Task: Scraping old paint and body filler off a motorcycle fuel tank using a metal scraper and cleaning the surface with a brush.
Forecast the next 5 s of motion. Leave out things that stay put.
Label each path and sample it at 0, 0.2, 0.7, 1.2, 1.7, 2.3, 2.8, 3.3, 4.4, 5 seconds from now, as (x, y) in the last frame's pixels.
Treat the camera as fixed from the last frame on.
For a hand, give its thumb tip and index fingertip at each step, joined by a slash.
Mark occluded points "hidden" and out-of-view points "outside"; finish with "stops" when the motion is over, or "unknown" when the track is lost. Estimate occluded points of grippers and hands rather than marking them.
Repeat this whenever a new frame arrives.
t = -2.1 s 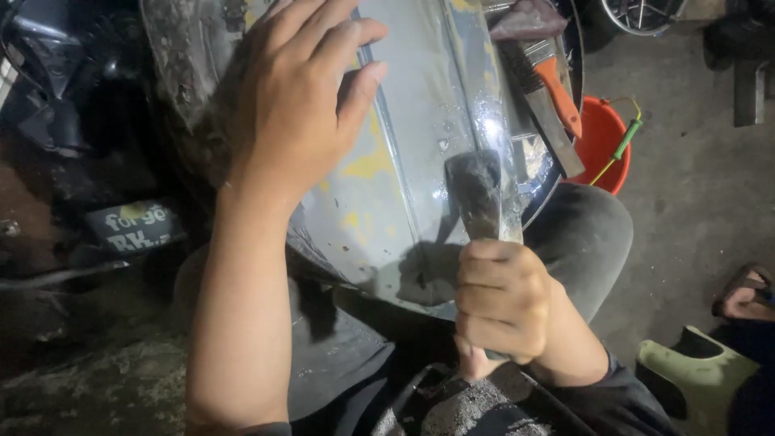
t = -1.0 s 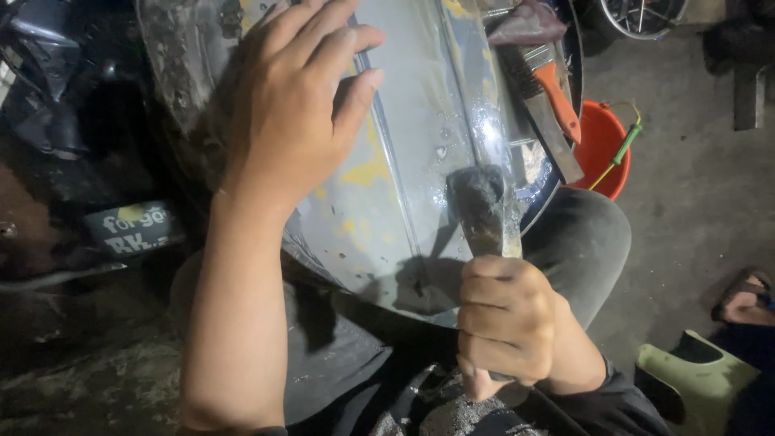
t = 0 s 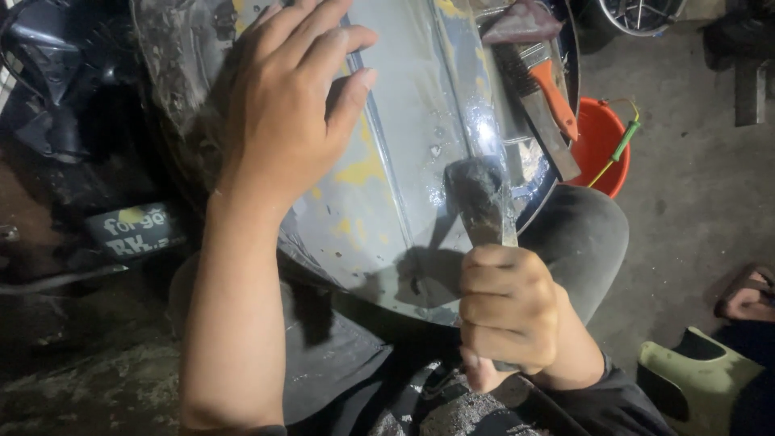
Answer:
metal scraper with black handle: (489, 252) (497, 262) (497, 266) (497, 265) (495, 264) (494, 266) (493, 253) (497, 274) (496, 268) (501, 268)
right hand: (470, 344)/(486, 337) (477, 353)/(500, 351) (473, 361)/(497, 354) (479, 350)/(504, 354) (473, 359)/(492, 353) (471, 362)/(492, 354) (474, 342)/(497, 341) (475, 372)/(492, 361) (477, 359)/(494, 353) (484, 355)/(496, 358)

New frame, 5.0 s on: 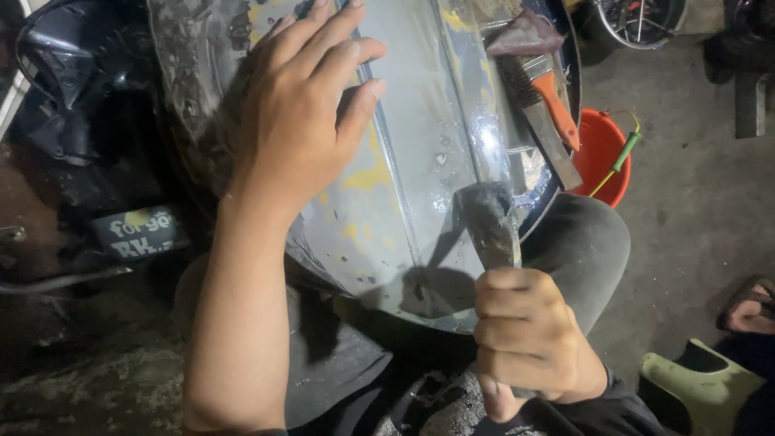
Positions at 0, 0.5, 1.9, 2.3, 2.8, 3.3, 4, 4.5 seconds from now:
metal scraper with black handle: (503, 274) (507, 275) (512, 272) (499, 261) (510, 278) (506, 277) (495, 263) (489, 249)
right hand: (486, 359)/(498, 363) (507, 377)/(506, 364) (546, 372)/(538, 367) (480, 392)/(502, 335) outside/(514, 372) (540, 420)/(483, 373) (513, 359)/(488, 359) (518, 349)/(486, 343)

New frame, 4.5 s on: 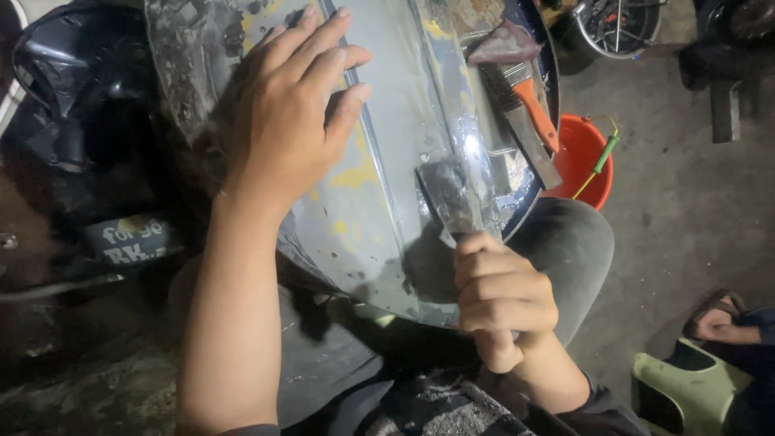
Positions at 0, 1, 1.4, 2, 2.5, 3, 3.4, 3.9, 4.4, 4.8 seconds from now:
metal scraper with black handle: (467, 237) (467, 240) (471, 251) (467, 243) (458, 241) (460, 252) (465, 260) (463, 266) (458, 262) (463, 267)
right hand: (493, 326)/(468, 328) (511, 323)/(483, 334) (541, 334)/(504, 345) (528, 314)/(502, 332) (512, 318)/(488, 331) (523, 341)/(490, 344) (519, 346)/(494, 353) (519, 354)/(491, 360) (509, 349)/(481, 355) (506, 353)/(479, 358)

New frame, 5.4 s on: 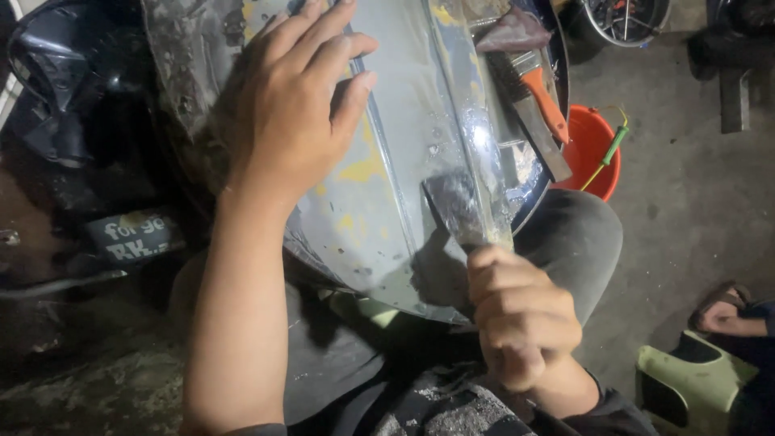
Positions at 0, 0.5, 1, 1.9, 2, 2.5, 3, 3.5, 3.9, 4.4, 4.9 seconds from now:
metal scraper with black handle: (477, 248) (472, 246) (479, 237) (504, 84) (494, 76) (426, 45) (425, 60) (431, 74) (431, 66) (418, 59) (422, 64)
left hand: (370, 72)/(370, 52) (373, 68)/(372, 49) (369, 70)/(371, 46) (497, 133)/outside (507, 113)/outside (448, 37)/(438, 7) (454, 66)/outside (463, 85)/outside (460, 79)/outside (448, 63)/outside (452, 69)/outside
right hand: (527, 350)/(492, 341) (507, 343)/(486, 344) (526, 328)/(499, 335) (580, 12)/outside outside (495, 193)/(474, 190) (480, 231)/(455, 182) (476, 234)/(458, 195) (475, 234)/(459, 186) stops

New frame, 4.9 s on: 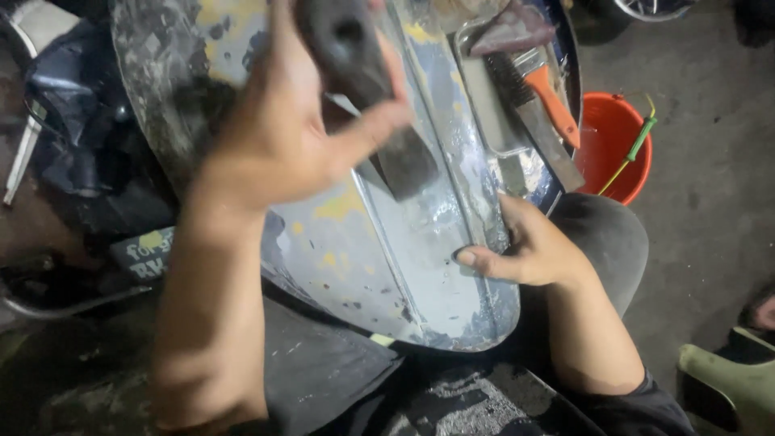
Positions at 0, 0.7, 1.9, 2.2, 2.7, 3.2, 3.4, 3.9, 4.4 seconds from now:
metal scraper with black handle: (378, 105) (393, 129) (382, 108) (374, 112) (368, 121) (375, 128) (366, 116) (376, 130) (371, 130)
left hand: (415, 106)/(369, 6) (432, 137)/(409, 38) (412, 109)/outside (413, 114)/(356, 1) (401, 123)/outside (412, 128)/(384, 8) (399, 116)/(358, 16) (413, 133)/(386, 16) (405, 129)/(378, 21)

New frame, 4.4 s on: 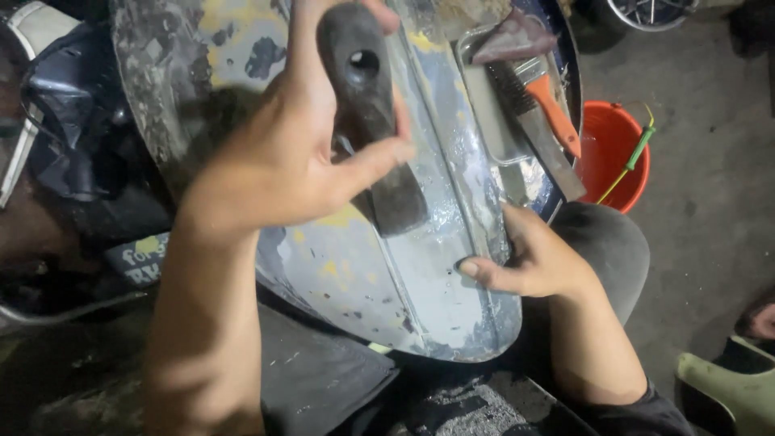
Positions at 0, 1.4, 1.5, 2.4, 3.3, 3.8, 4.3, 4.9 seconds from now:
metal scraper with black handle: (379, 139) (364, 128) (368, 130) (367, 122) (371, 131) (366, 129) (377, 136) (382, 140)
left hand: (413, 139)/(390, 30) (396, 126)/(367, 11) (404, 126)/outside (397, 118)/(360, 13) (402, 134)/outside (397, 126)/(355, 4) (409, 136)/(370, 1) (417, 141)/(385, 12)

